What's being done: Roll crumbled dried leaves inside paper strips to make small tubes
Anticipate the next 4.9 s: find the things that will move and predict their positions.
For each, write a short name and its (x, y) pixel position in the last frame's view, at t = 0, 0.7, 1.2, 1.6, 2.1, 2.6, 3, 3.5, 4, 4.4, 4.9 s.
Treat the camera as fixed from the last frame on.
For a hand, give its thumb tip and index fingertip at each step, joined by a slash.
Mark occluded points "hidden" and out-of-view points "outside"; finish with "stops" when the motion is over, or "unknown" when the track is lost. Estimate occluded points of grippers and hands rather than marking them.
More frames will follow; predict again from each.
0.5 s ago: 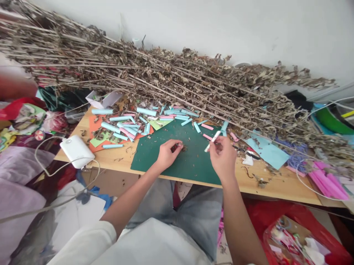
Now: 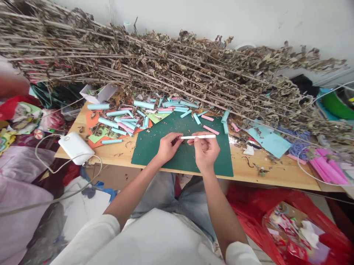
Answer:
thin white stick: (198, 137) (198, 131) (194, 138) (195, 137) (194, 135) (191, 132) (190, 131) (197, 128) (192, 130) stops
right hand: (196, 137)/(198, 136) (193, 133)/(193, 133) (192, 141)/(191, 139) (191, 139)/(191, 137) (191, 137)/(190, 136) (188, 134)/(186, 134) (186, 134)/(185, 133) (198, 132)/(198, 135) (185, 138)/(182, 139) (185, 138)/(184, 137) (189, 137)/(185, 137)

